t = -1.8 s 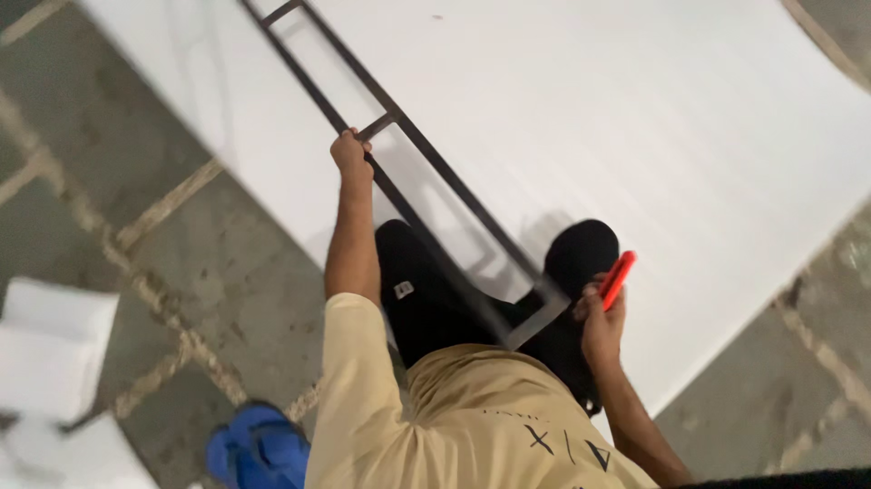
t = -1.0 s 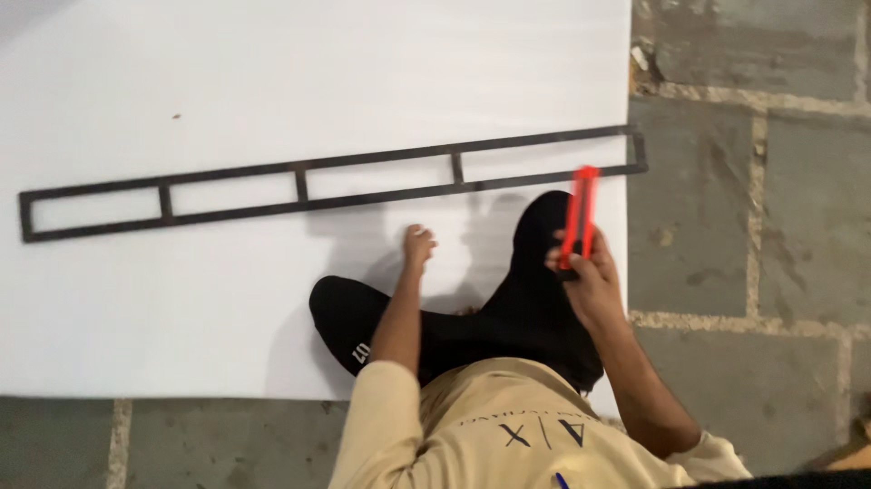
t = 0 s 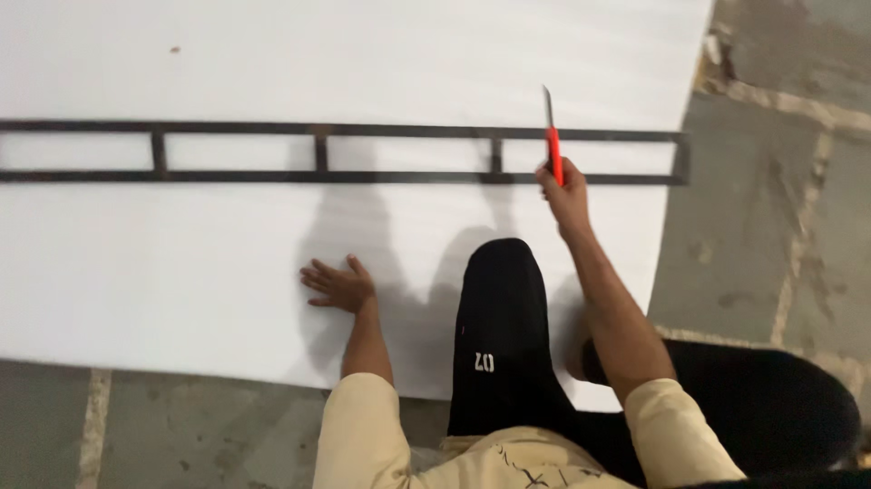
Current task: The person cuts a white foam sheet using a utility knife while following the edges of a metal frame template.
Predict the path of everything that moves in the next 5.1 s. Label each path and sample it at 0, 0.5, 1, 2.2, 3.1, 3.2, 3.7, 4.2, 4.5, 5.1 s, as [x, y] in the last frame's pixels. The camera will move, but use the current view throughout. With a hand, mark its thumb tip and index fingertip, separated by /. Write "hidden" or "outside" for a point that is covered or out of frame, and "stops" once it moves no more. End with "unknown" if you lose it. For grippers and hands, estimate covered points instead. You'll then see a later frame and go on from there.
dark metal ladder-shaped frame template: [321, 152] [316, 153] [287, 193] [300, 315] [303, 326] [303, 324] [301, 311] [295, 300] stops
red utility knife: [554, 149] [509, 173] [470, 261] [569, 360] [556, 295] [552, 286] [550, 345] [541, 377] [536, 375] [533, 365]
left hand: [351, 258]/[310, 263] [357, 262]/[316, 270] [367, 248]/[321, 247] [406, 350]/[387, 338] [407, 358]/[387, 346] [406, 359]/[387, 347] [400, 344]/[386, 336] [364, 333]/[318, 357] [358, 334]/[313, 364] [359, 336]/[314, 364]
right hand: [541, 172]/[541, 172] [505, 190]/[517, 172] [465, 278]/[478, 266] [569, 360]/[562, 345] [561, 299]/[548, 283] [557, 294]/[543, 277] [554, 355]/[540, 338] [545, 374]/[536, 389] [540, 373]/[532, 388] [534, 376]/[524, 358]

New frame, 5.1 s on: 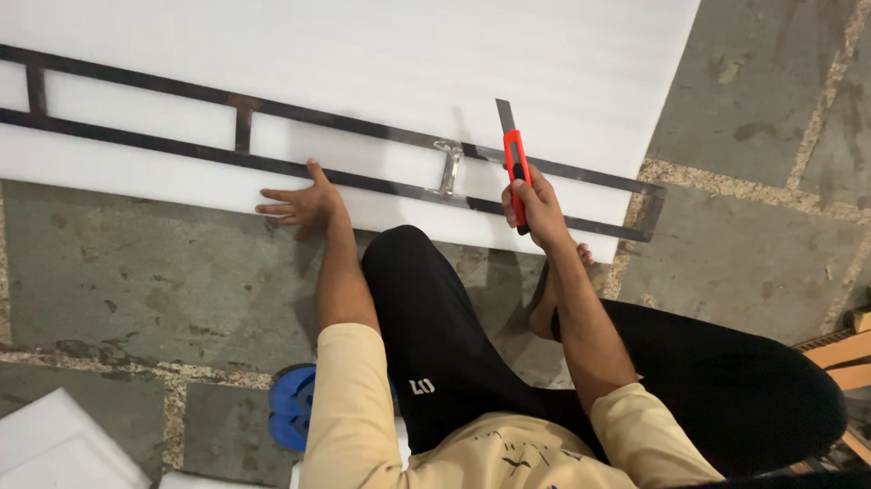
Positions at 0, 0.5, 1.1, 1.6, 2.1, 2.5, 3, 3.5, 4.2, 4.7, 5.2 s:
dark metal ladder-shaped frame template: [244, 129] [242, 130] [240, 134] [200, 162] [200, 169] [197, 172] [197, 172] [198, 173] [198, 175] [199, 174] [221, 164]
red utility knife: [517, 168] [535, 163] [660, 191] [630, 195] [629, 207] [625, 220] [633, 221] [630, 221] [629, 223] [639, 223] [596, 138]
left hand: [314, 162]/[260, 192] [315, 162]/[259, 192] [297, 163]/[238, 196] [263, 187]/[207, 208] [263, 190]/[210, 203] [247, 199]/[187, 210] [243, 198]/[182, 210] [239, 204]/[178, 212] [238, 205]/[177, 212] [241, 202]/[180, 210] [193, 186]/[142, 195]
right hand: [517, 179]/[507, 164] [535, 181]/[524, 168] [641, 188]/[644, 185] [616, 207]/[625, 202] [611, 209]/[609, 197] [613, 231]/[622, 228] [612, 232]/[623, 234] [608, 234]/[621, 237] [607, 232]/[620, 236] [610, 229]/[619, 232] [576, 150]/[587, 142]

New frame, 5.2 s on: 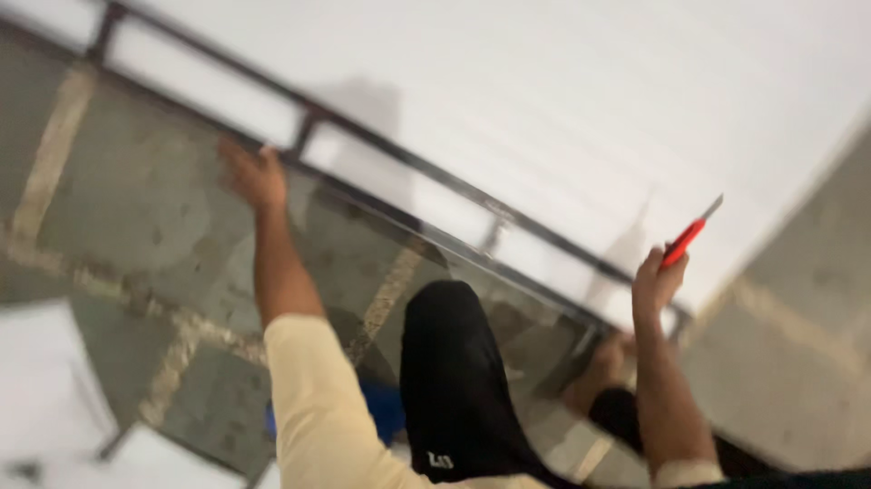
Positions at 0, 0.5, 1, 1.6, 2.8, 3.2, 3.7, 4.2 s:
dark metal ladder-shaped frame template: [305, 133] [328, 150] [280, 128] [335, 151] [284, 144] [293, 147] [322, 146] [327, 147]
red utility knife: [685, 240] [274, 34] outside [275, 63] [519, 280] [534, 264] [342, 94] outside
left hand: [270, 145]/[218, 136] [271, 141]/[207, 129] [289, 145]/[242, 139] [280, 142]/[221, 134] [214, 118]/[151, 109] [222, 123]/[154, 106] [244, 129]/[175, 115] [275, 139]/[217, 131]
right hand: [660, 244]/[673, 241] [290, 62]/[286, 37] outside [282, 82]/[279, 75] [511, 294]/[526, 288] [514, 275]/[536, 262] [343, 105]/[335, 105] outside

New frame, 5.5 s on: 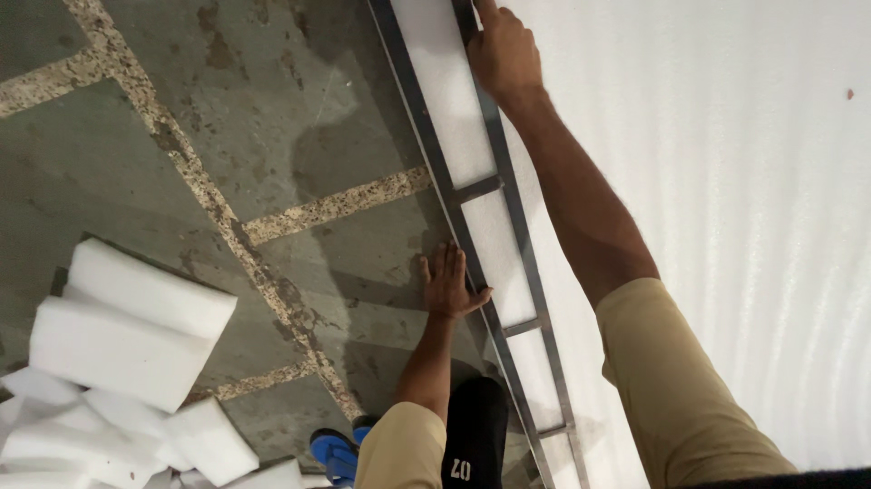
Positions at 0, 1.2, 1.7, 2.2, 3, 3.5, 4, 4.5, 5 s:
dark metal ladder-shaped frame template: [523, 326] [523, 328] [524, 328] [523, 328] [509, 306] [482, 268] [487, 282] [485, 281] [513, 325]
red utility knife: hidden [508, 38] hidden hidden [562, 366] [582, 477] outside outside outside
left hand: [491, 289]/[458, 247] [490, 288]/[459, 247] [491, 290]/[460, 249] [491, 290]/[459, 247] [470, 259]/[440, 224] [461, 281]/[444, 261] [476, 323]/[455, 300] [481, 321]/[455, 301] [484, 318]/[464, 298]
right hand: [488, 39]/outside [509, 53]/[508, 19] [500, 40]/[486, 23] [493, 48]/[495, 54] [572, 401]/[567, 365] outside/[584, 478] outside outside outside

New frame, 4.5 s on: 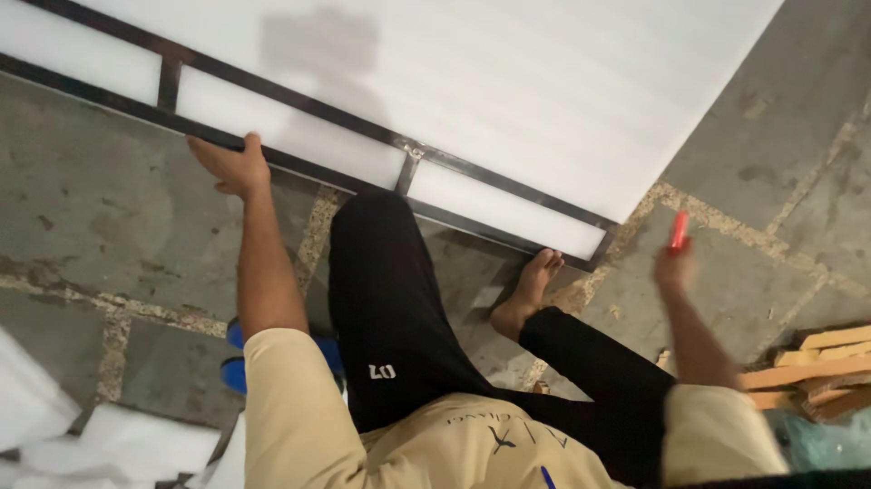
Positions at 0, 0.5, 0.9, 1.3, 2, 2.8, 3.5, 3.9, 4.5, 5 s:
dark metal ladder-shaped frame template: [169, 84] [153, 77] outside outside outside outside outside outside stops
red utility knife: [679, 228] [650, 245] [674, 175] [663, 176] [674, 181] [657, 151] outside outside outside outside
left hand: [255, 136]/[187, 137] [236, 127]/[174, 122] [255, 49]/[187, 39] [257, 56]/[183, 49] [251, 58]/[183, 53] [275, 49]/[200, 47] outside outside outside outside
right hand: [665, 237]/[675, 232] [620, 238]/[631, 236] [641, 184]/[649, 185] [635, 187]/[644, 186] [633, 183]/[645, 187] [632, 138]/[646, 142] outside outside outside outside

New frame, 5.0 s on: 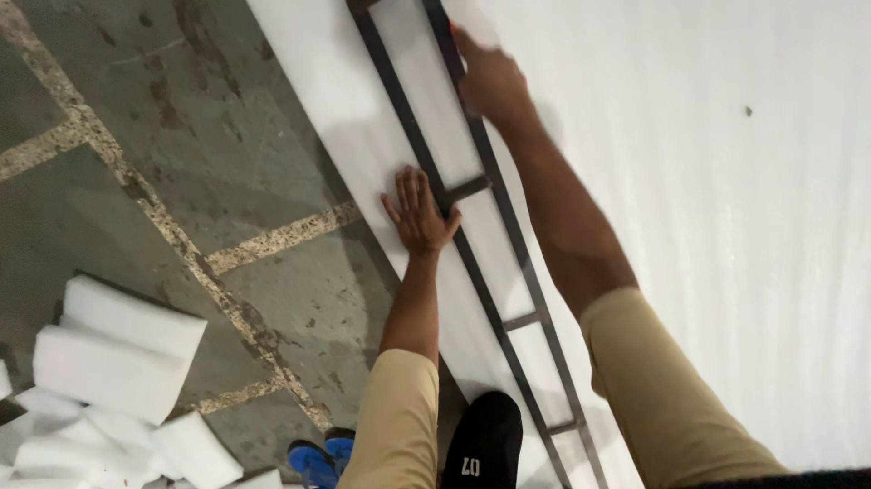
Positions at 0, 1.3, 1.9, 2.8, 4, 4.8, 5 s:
dark metal ladder-shaped frame template: [523, 321] [505, 298] [511, 298] [526, 333] [574, 300] [569, 293] [566, 291]
red utility knife: [453, 30] outside outside outside outside stops
left hand: [455, 206]/[419, 171] [501, 332]/[476, 306] [505, 332]/[480, 307] [522, 348]/[489, 328] [559, 336]/[535, 307] [541, 310]/[523, 294] [544, 309]/[524, 296]
right hand: [474, 77]/[455, 24] outside/[609, 488] outside outside [632, 482]/[638, 485] [628, 479]/[628, 485] [629, 478]/[629, 485]

